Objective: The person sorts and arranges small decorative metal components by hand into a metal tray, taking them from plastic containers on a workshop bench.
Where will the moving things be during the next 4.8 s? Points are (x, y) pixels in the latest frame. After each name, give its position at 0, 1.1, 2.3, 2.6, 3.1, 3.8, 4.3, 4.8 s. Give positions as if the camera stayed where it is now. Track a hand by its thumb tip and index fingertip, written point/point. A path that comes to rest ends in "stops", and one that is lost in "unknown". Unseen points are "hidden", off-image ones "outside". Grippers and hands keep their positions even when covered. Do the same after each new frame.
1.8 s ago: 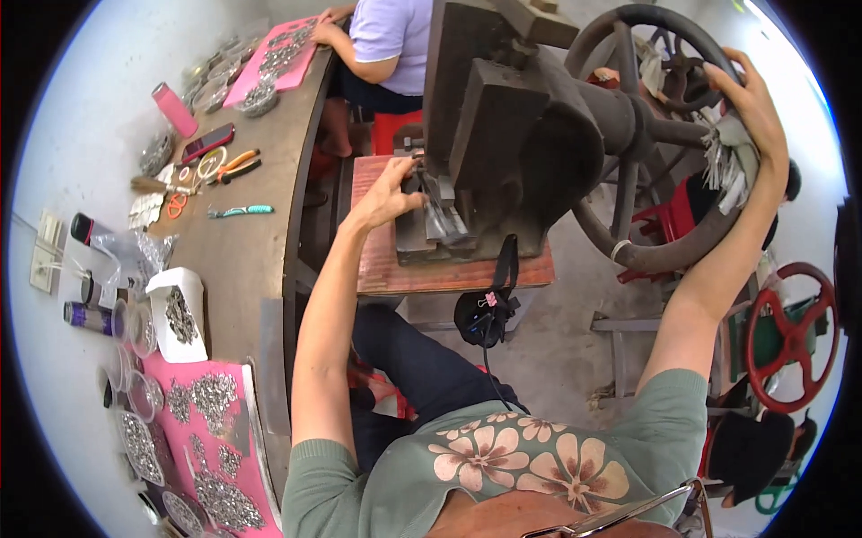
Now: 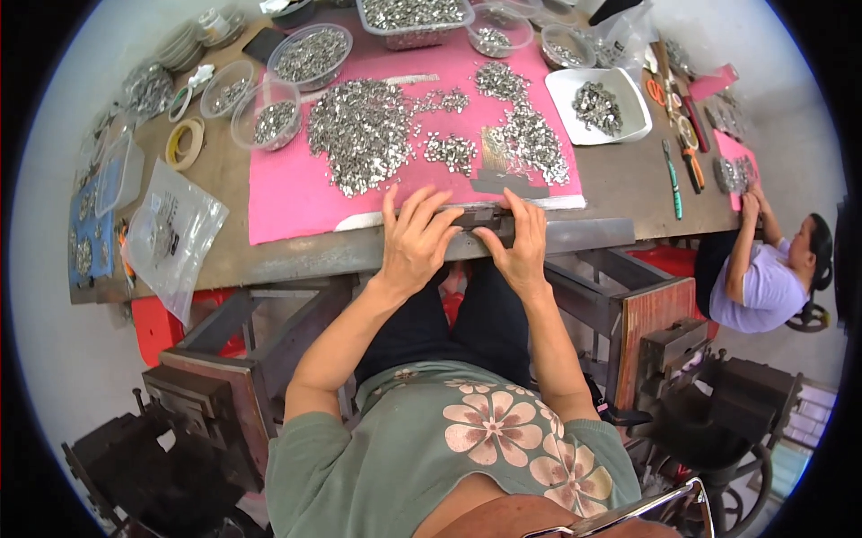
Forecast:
long slotted metal tray: (474, 218) (433, 219) stops
left hand: (452, 228)/(455, 208) (435, 233)/(415, 191) (436, 233)/(422, 200) (435, 234)/(420, 199) (437, 234)/(422, 198) (480, 158)/(485, 142) (509, 128)/(507, 123) (475, 180)/(478, 174)
right hand: (477, 230)/(502, 193) (488, 213)/(485, 201) (538, 166)/(539, 163) (529, 177)/(531, 173) (491, 212)/(492, 208) (532, 141)/(532, 132) (523, 137)/(526, 134) (514, 189)/(515, 183)

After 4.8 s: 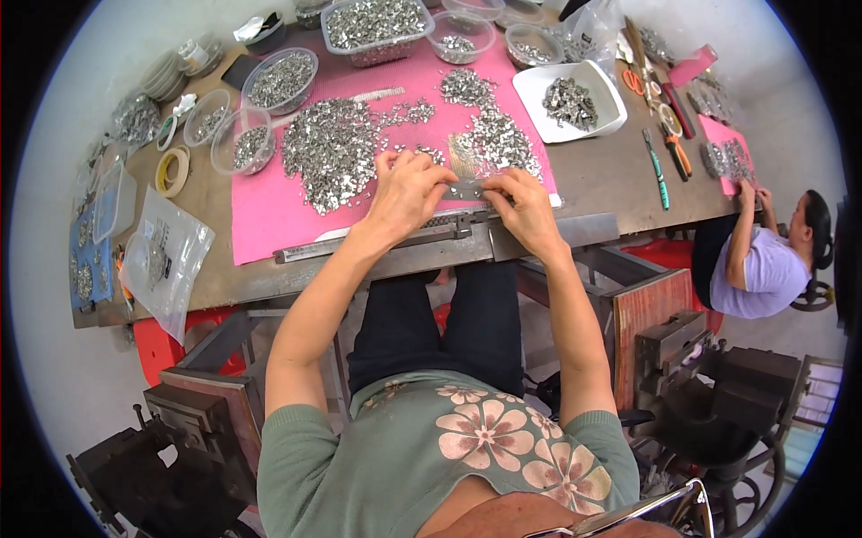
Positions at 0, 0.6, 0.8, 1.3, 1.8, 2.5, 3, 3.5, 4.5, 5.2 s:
left hand: (446, 188)/(449, 182) (449, 187)/(448, 184) (449, 189)/(450, 185) (445, 185)/(444, 181) (449, 189)/(447, 185) (426, 220)/(424, 216) (434, 226)/(433, 217) (453, 195)/(456, 188) (427, 201)/(428, 197) (432, 226)/(430, 221)
right hand: (487, 193)/(487, 187) (489, 197)/(491, 193) (487, 195)/(488, 192) (485, 195)/(486, 191) (481, 195)/(484, 194) (480, 195)/(483, 194) (455, 223)/(456, 217) (487, 194)/(487, 187) (465, 195)/(468, 193) (463, 214)/(463, 204)

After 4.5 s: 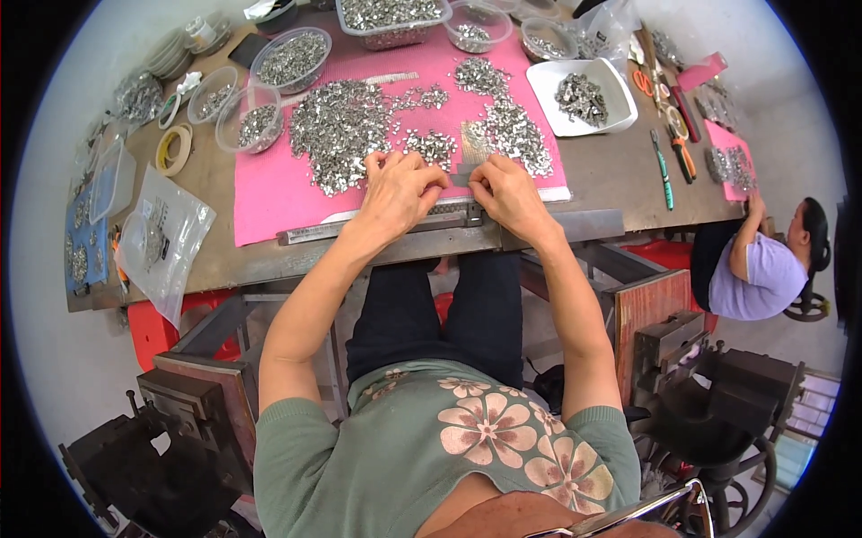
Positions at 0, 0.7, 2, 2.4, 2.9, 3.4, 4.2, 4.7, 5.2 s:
long slotted metal tray: (418, 221) (414, 220) (403, 219) stops
left hand: (436, 188)/(437, 183) (441, 213)/(439, 208) (416, 221)/(409, 186) (363, 189)/(360, 183) (376, 189)/(374, 185) (396, 220)/(391, 213) (382, 179)/(380, 175) (382, 177)/(379, 175) (389, 192)/(386, 188)
right hand: (474, 184)/(478, 182) (472, 202)/(473, 192) (465, 204)/(469, 198) (410, 179)/(412, 173) (416, 179)/(418, 175) (416, 216)/(415, 210) (415, 186)/(418, 181) (423, 216)/(423, 211) (405, 171)/(406, 167)

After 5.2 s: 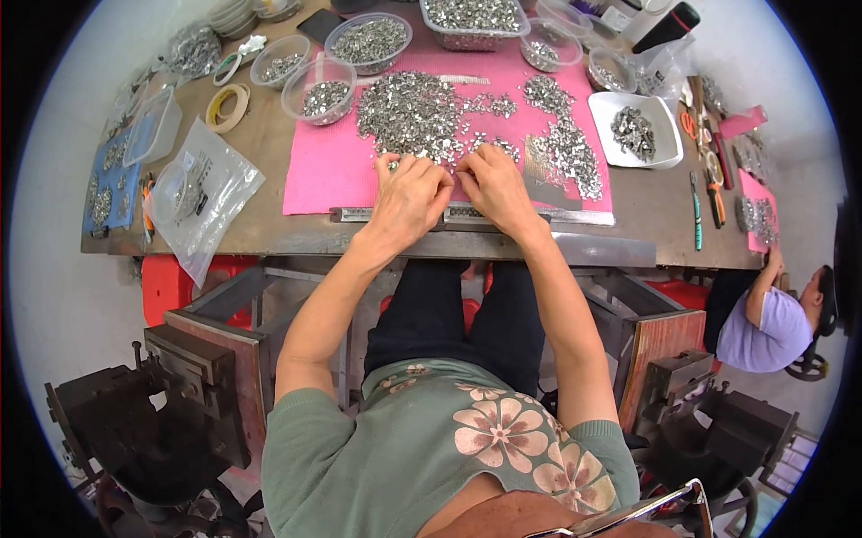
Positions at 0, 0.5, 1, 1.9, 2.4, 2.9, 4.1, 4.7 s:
left hand: (446, 188)/(445, 184) (463, 218)/(464, 211) (446, 171)/(447, 167) (475, 218)/(472, 212) (476, 217)/(475, 212) (476, 217)/(476, 211) (443, 166)/(443, 159) (483, 216)/(484, 211)
right hand: (464, 171)/(466, 167) (485, 216)/(490, 210) (474, 175)/(476, 172) (493, 208)/(497, 202) (494, 220)/(494, 212) (475, 163)/(474, 153) (461, 157)/(463, 153) (504, 208)/(508, 202)

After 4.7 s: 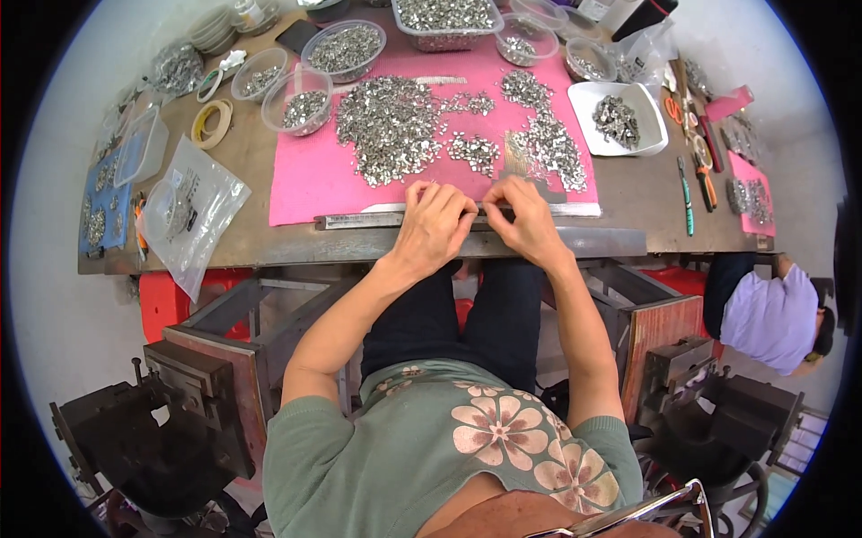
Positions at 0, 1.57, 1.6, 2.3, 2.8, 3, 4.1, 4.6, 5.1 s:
left hand: (469, 216)/(469, 210) (476, 217)/(475, 211) (476, 216)/(475, 210) (437, 226)/(424, 202) (452, 215)/(438, 172) (475, 188)/(475, 152) (452, 182)/(452, 178) (438, 216)/(440, 207) (454, 212)/(444, 193)
right hand: (489, 206)/(492, 199) (517, 212)/(517, 203) (518, 211)/(517, 203) (513, 218)/(519, 204) (510, 201)/(514, 187) (490, 175)/(492, 168) (485, 190)/(488, 182) (456, 215)/(460, 207) (469, 179)/(471, 173)

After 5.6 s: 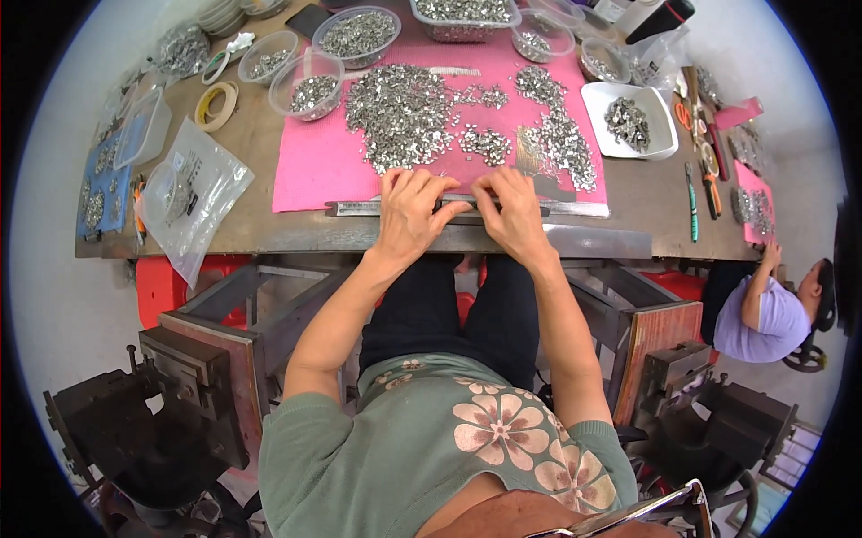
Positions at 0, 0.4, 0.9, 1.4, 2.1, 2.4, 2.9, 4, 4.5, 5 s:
left hand: (460, 202)/(452, 182) (452, 203)/(448, 196) (446, 202)/(437, 196) (434, 214)/(437, 203) (446, 208)/(447, 200) (465, 205)/(467, 199) (463, 203)/(458, 187) (464, 189)/(469, 178) (479, 174)/(473, 167) (473, 208)/(470, 201)
right hand: (476, 193)/(478, 189) (475, 203)/(475, 198) (470, 157)/(473, 153) (459, 207)/(462, 200) (513, 197)/(516, 192) (519, 202)/(522, 194) (507, 180)/(503, 167) (517, 180)/(513, 172) (503, 178)/(507, 175) (487, 207)/(489, 202)

